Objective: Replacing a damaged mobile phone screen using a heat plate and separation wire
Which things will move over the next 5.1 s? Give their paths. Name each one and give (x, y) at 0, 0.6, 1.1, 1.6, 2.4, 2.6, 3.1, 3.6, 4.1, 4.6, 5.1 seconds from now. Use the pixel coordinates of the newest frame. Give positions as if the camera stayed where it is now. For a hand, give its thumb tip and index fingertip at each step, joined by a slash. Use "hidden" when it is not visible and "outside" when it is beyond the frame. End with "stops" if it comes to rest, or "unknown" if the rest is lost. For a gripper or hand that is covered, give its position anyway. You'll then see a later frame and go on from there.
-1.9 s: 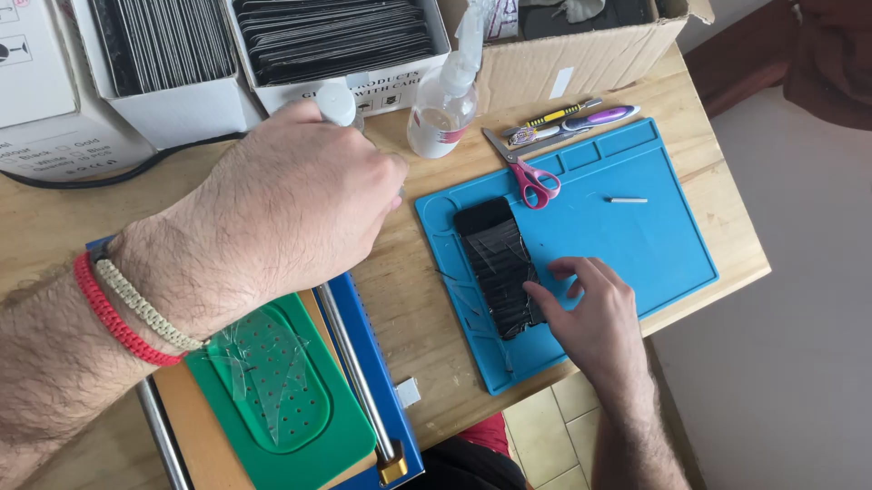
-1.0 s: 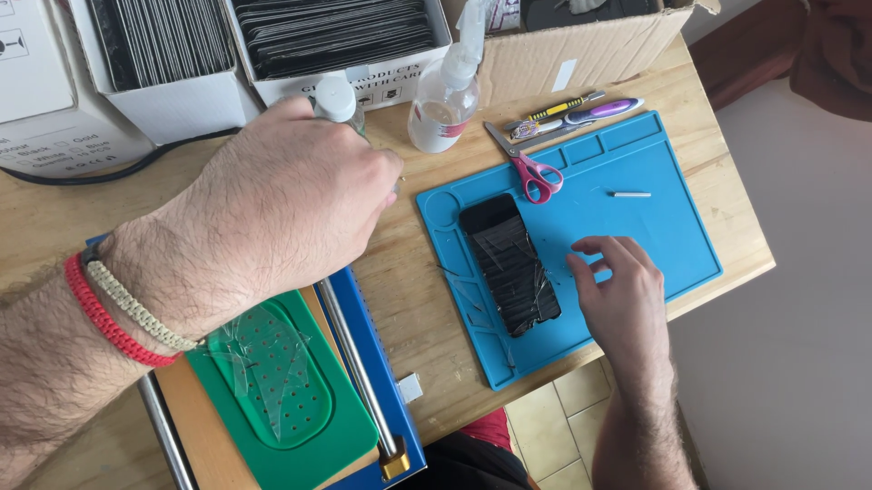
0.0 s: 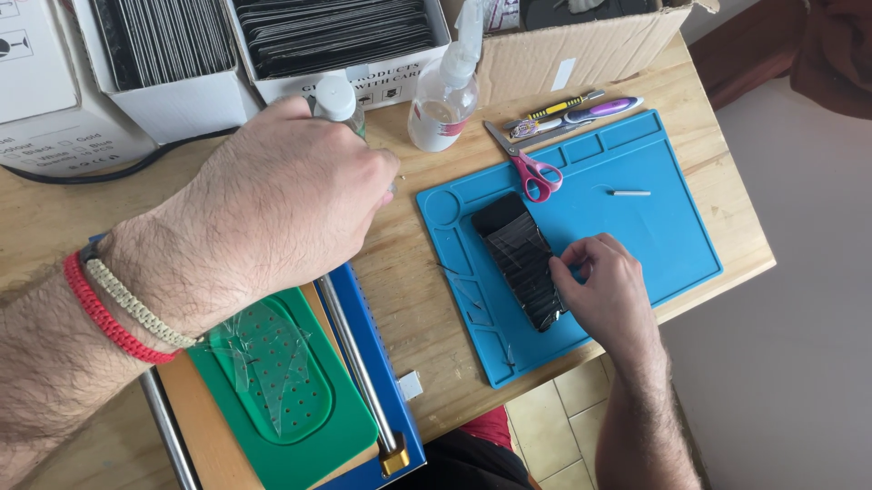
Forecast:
left hand: (372, 182)/(344, 211) (364, 181)/(342, 214) (374, 184)/(347, 211) (372, 185)/(342, 214) (360, 188)/(343, 218) (357, 189)/(344, 216) (349, 190)/(342, 218) (361, 189)/(345, 214) (350, 189)/(343, 218) (340, 199)/(341, 221) (346, 198)/(345, 220)
right hand: (553, 263)/(562, 272) (551, 260)/(558, 267) (538, 246)/(548, 245) (577, 234)/(573, 224) (532, 242)/(540, 242) (532, 243)/(540, 243) (533, 241)/(542, 239) (535, 240)/(542, 241) (536, 240)/(546, 247) (538, 235)/(548, 234) (530, 234)/(540, 230)

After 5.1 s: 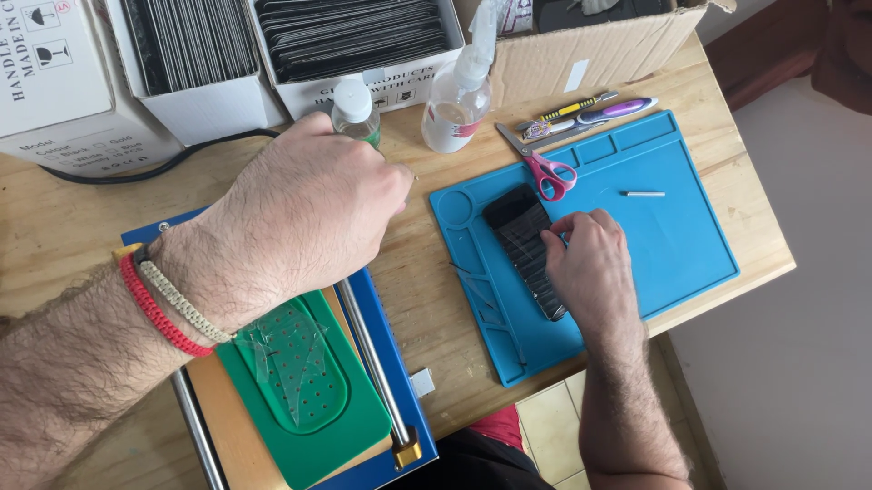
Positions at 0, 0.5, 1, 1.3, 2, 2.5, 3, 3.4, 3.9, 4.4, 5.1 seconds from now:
cracked black phone screen: (527, 252) (535, 252) (535, 252) (535, 252) (535, 252) (535, 252) (540, 255) (542, 254) stops
slim metal scalpel: (565, 135) (565, 135) (565, 135) (565, 135) (565, 135) (558, 139) (551, 142) (645, 184) (574, 267) stops
left hand: (365, 199)/(364, 220) (360, 200)/(361, 220) (356, 199)/(362, 220) (353, 196)/(357, 223) (459, 230)/(495, 229) (473, 235)/(478, 237) (471, 226)/(500, 216) (467, 228)/(502, 215) (456, 230)/(506, 190) (474, 235)/(531, 219) (466, 234)/(526, 188)
right hand: (545, 236)/(555, 232) (562, 224)/(562, 229) (543, 238)/(562, 212) (568, 240)/(558, 218) (580, 135)/(580, 128) (550, 133)/(555, 133) (549, 139)/(557, 141) (651, 202)/(654, 206) (580, 314)/(570, 306) (584, 315)/(568, 304) (589, 319)/(567, 306)

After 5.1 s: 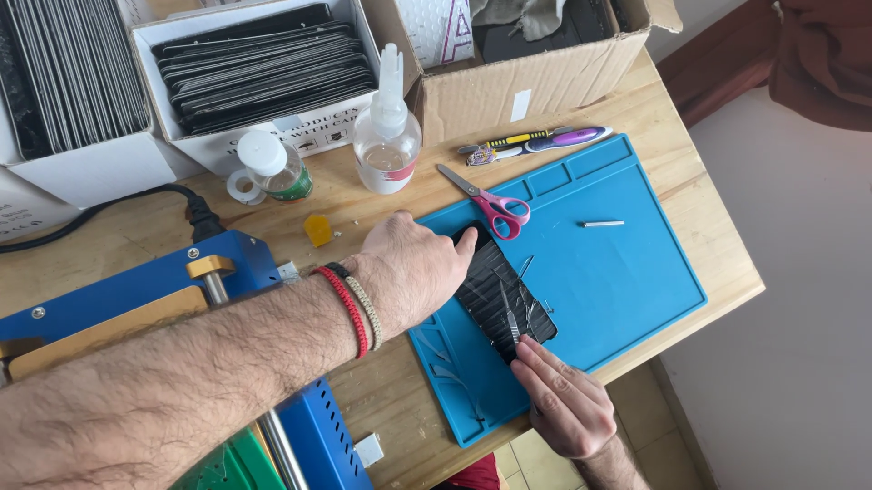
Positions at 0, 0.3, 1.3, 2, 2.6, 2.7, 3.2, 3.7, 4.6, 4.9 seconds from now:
cracked black phone screen: (500, 291) (502, 291) (501, 292) (492, 293) (508, 291) (508, 291) (512, 291) (511, 292) (526, 306) (497, 327)
slim metal scalpel: (511, 320) (515, 319) (532, 297) (606, 217) stops
left hand: (409, 282)/(473, 228) (434, 280)/(488, 241) (434, 282)/(481, 265) (382, 307)/(458, 278) (364, 320)/(443, 285) (362, 319)/(441, 287) (351, 316)/(401, 311) (356, 328)/(416, 317) (431, 296)/(430, 288) (482, 348)/(470, 352)
right hand: (539, 377)/(515, 364) (542, 375)/(516, 361) (547, 332)/(545, 328) (495, 271)/(504, 255) (520, 258)/(527, 250) (542, 243)/(545, 239) (541, 277)/(542, 283) (535, 290)/(548, 286) (558, 319)/(548, 301) (530, 353)/(525, 329)

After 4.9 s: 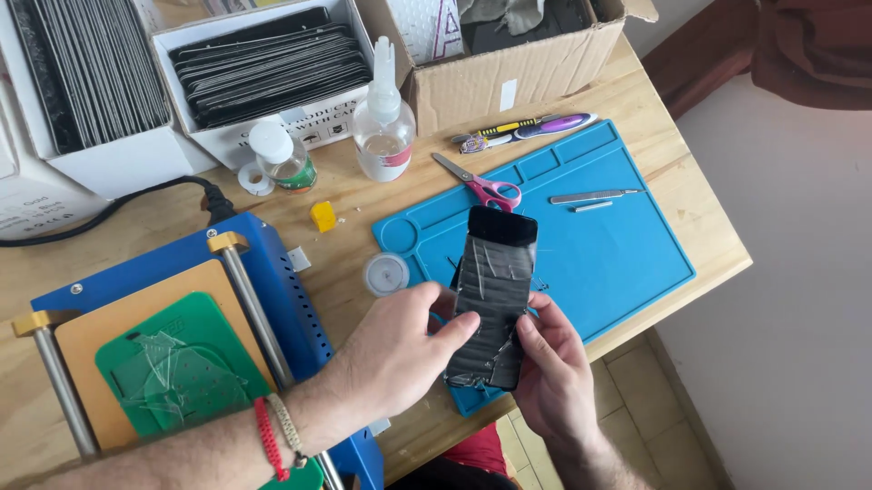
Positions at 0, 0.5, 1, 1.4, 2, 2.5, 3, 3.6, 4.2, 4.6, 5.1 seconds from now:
cracked black phone screen: (492, 298) (474, 303) (463, 298) (459, 287) (459, 275) (467, 269) (507, 266) (526, 266) stops
black-edged glass shard: hidden hidden (467, 346) (470, 329) (492, 334) (529, 289) hidden hidden hidden hidden hidden
left hand: (477, 314)/(467, 322) (457, 320)/(478, 269) (461, 263)/(458, 254) (443, 246)/(444, 236) (424, 229)/(425, 216) (435, 219)/(440, 211) (469, 327)/(461, 296) (452, 331)/(429, 327) (455, 309)/(437, 298) (434, 308)/(443, 315) (458, 286)/(462, 285)
right hand: (523, 321)/(519, 300) (504, 318)/(505, 311) (487, 316)/(495, 320) (514, 304)/(504, 299) (505, 321)/(509, 318) (572, 271)/(562, 265) (529, 290)/(531, 260) (535, 304)/(545, 274) (539, 297)/(550, 269) (545, 289)/(553, 265) (551, 297)/(554, 262)

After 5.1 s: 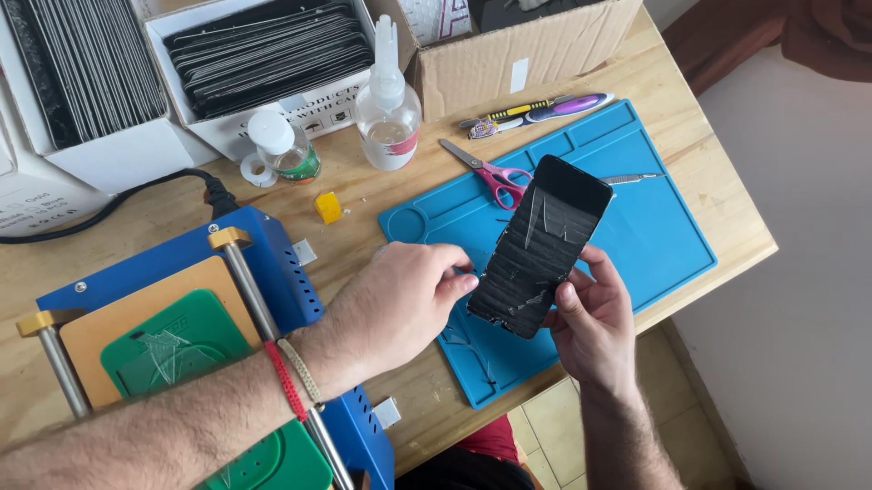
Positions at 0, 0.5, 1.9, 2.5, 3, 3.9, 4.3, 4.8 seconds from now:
cracked black phone screen: (540, 246) (525, 248) (539, 247) (565, 239) (560, 239) (544, 232) (542, 217) (540, 227)
left hand: (468, 275)/(471, 274) (461, 280)/(468, 285) (460, 265)/(458, 272) (464, 300)/(455, 316) (473, 285)/(504, 254) (500, 267)/(506, 244) (496, 254)/(500, 225) (501, 263)/(504, 242)
right hand: (564, 285)/(567, 249) (531, 311)/(543, 243) (544, 315)/(559, 245) (573, 307)/(590, 239) (574, 310)/(581, 240) (507, 338)/(484, 316) (472, 341)/(471, 334) (507, 319)/(510, 274)

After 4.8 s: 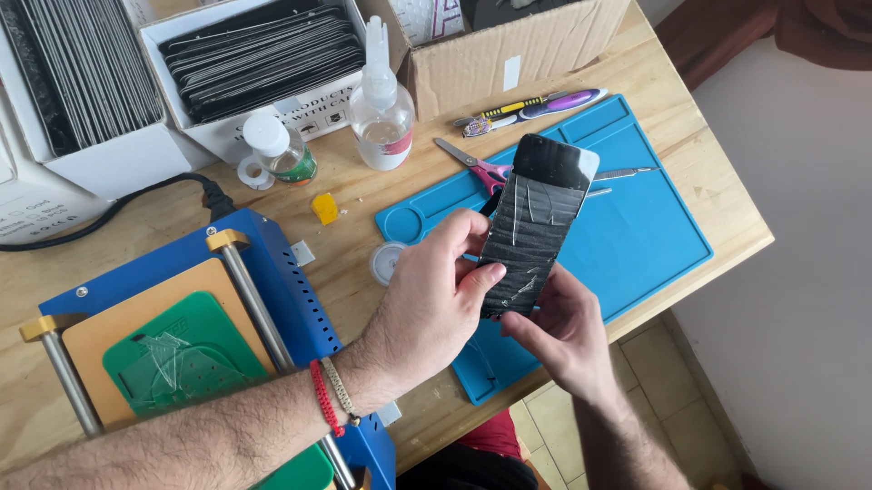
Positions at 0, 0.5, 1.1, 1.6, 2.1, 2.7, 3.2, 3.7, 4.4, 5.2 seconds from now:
cracked black phone screen: (534, 229) (525, 236) (506, 228) (493, 231) (500, 245) (500, 250) (507, 274) (471, 291) (461, 282) (454, 282)
left hand: (496, 265)/(498, 244) (481, 273)/(483, 248) (495, 280)/(479, 242) (464, 263)/(458, 228) (464, 276)/(469, 237) (461, 276)/(472, 234) (496, 314)/(487, 243) (492, 171)/(497, 199) (482, 160)/(485, 190) (470, 158)/(471, 185)
right hand: (504, 320)/(507, 276) (509, 314)/(488, 289) (499, 306)/(490, 284) (518, 313)/(503, 293) (497, 313)/(486, 279) (494, 300)/(485, 277) (519, 296)/(499, 260) (482, 311)/(460, 274) (476, 310)/(457, 289) (488, 317)/(465, 294)

